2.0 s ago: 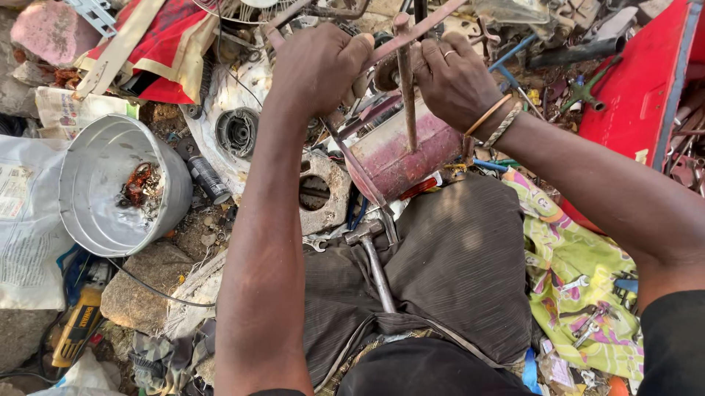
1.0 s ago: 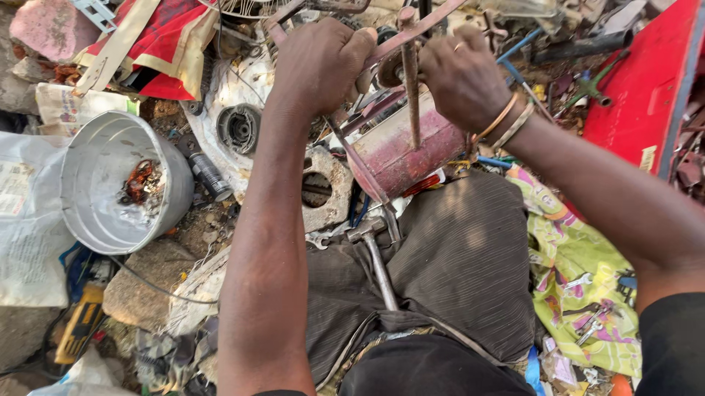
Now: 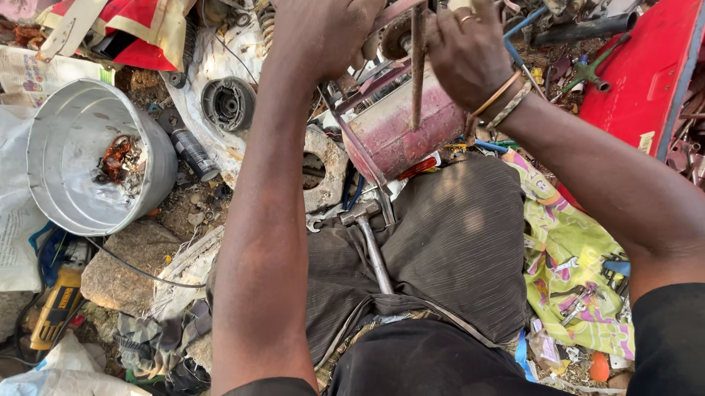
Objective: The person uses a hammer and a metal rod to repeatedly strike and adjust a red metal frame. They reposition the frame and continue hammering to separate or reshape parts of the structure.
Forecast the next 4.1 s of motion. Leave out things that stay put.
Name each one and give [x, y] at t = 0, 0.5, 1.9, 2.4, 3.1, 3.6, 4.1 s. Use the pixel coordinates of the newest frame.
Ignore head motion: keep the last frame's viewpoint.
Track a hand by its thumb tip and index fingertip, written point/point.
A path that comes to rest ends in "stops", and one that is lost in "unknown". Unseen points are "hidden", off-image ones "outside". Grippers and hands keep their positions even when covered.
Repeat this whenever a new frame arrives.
red metal frame with cylindrical drum: [397, 82] [396, 81] hidden hidden [410, 84] [409, 67] [407, 85]
flat-handled metal hammer: [387, 209] [387, 209] [399, 210] [403, 200] [454, 165] [513, 8] [483, 35]
right hand: [432, 40]/[442, 34] [446, 32]/[452, 39] [392, 231]/[400, 205] [401, 229]/[408, 233] [504, 138]/[505, 129] [528, 81]/[532, 78] [517, 70]/[523, 63]

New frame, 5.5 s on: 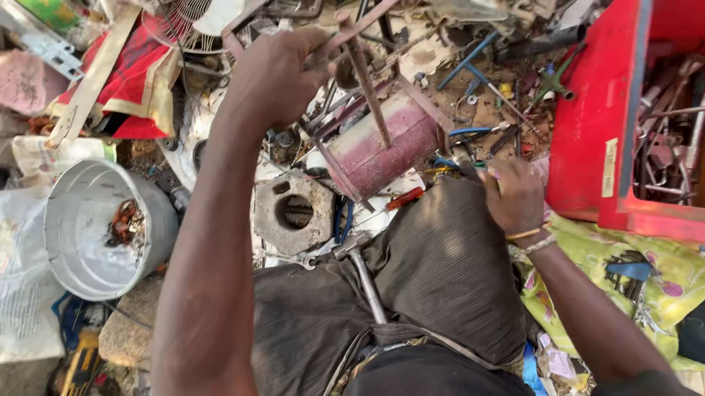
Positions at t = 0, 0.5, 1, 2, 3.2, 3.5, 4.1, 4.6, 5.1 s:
red metal frame with cylindrical drum: [372, 99] [364, 106] [365, 107] [371, 112] [384, 116] [379, 125] [374, 115] [369, 116] [368, 116]
left hand: [329, 63]/[322, 61] [337, 85]/[330, 86] [338, 85]/[334, 85] [358, 94]/[353, 85] [336, 108]/[351, 107] [334, 104]/[345, 101] [331, 100]/[342, 97] [339, 91]/[346, 89] [337, 91]/[348, 87]
right hand: [482, 157]/[488, 150] [387, 82]/[396, 75] [378, 81]/[395, 76] [447, 58]/[450, 45] [464, 85]/[452, 86] [456, 97]/[443, 78] [441, 90]/[436, 84] [441, 74]/[449, 76] [440, 89]/[449, 78]

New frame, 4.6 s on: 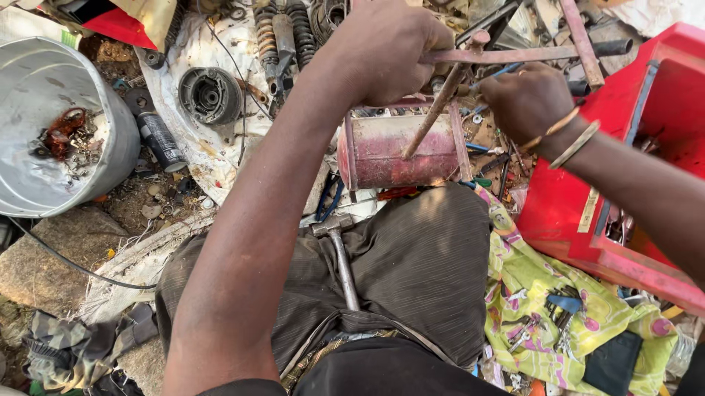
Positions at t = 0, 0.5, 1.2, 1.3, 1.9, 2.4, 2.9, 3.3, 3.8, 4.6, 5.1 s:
red metal frame with cylindrical drum: [421, 101] [420, 102] [427, 101] [429, 100] [429, 97] [431, 99] stops
left hand: [423, 61]/[430, 63] [420, 61]/[431, 62] [418, 63]/[437, 64] [417, 64]/[438, 63] [421, 63]/[434, 61] [419, 62]/[435, 66] [420, 61]/[436, 67] [426, 62]/[438, 66] [433, 59]/[439, 71] [427, 57]/[434, 65] [434, 64]/[445, 61]
right hand: [492, 89]/[498, 94] [486, 103]/[497, 96] [483, 92]/[506, 96] [487, 92]/[512, 96] [498, 94]/[498, 95] [496, 92]/[507, 88] [500, 94]/[502, 91] [498, 97]/[502, 93] [503, 91]/[495, 90] [512, 90]/[513, 83] [493, 77]/[509, 77]

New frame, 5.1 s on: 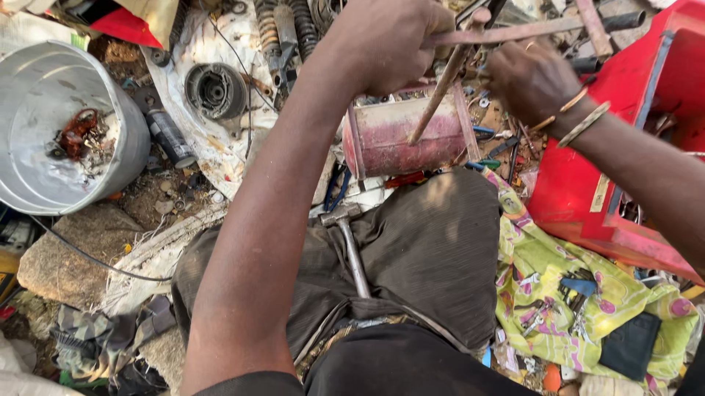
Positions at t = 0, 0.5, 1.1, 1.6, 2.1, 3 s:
red metal frame with cylindrical drum: [425, 88] [420, 87] [407, 125] hidden hidden [382, 127]
left hand: [422, 51]/[433, 48] [429, 54]/[426, 54] [369, 21]/[368, 28] [94, 389]/outside [198, 313]/[174, 304] [327, 111]/[331, 85]
right hand: [485, 63]/[501, 62] [497, 145]/[490, 137] [382, 50]/[387, 44] unknown

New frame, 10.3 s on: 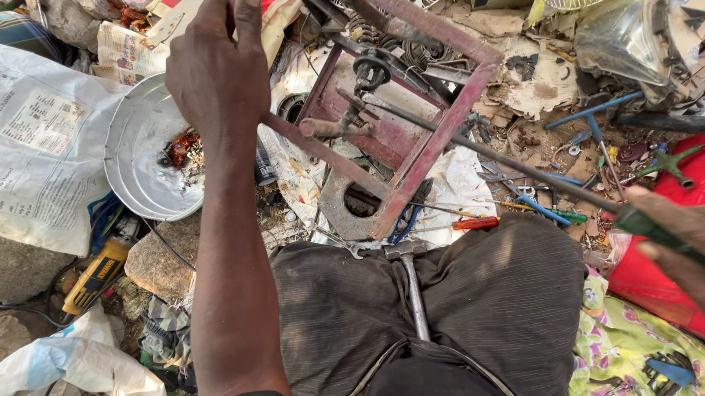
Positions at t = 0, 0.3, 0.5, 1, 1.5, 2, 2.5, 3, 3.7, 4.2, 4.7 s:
red metal frame with cylindrical drum: [374, 116] [381, 114] [380, 115] [384, 114] [392, 112] [390, 110] [371, 104] [369, 101] [388, 99] [386, 111] [380, 111]
long green-handled screwdriver: [540, 176] [548, 158] [551, 161] [552, 159] [546, 167] [544, 175] [483, 177] [454, 156] [471, 180] stops
left hand: outside/[241, 18] outside/[248, 14] outside/[253, 15] outside/[255, 26] outside/[262, 8] outside/[258, 14] outside/[237, 15] outside/[231, 36] outside/[255, 1] outside/[261, 19] outside/[256, 10]
right hand: [643, 243]/[637, 199] [670, 231]/[660, 181] [669, 225]/[662, 176] [654, 217]/[633, 211] [624, 235]/[613, 206] [614, 249]/[603, 209] [541, 238]/[541, 204] [490, 175]/[482, 164] [493, 54]/[491, 48] [380, 80]/[404, 84] [375, 93]/[374, 82]

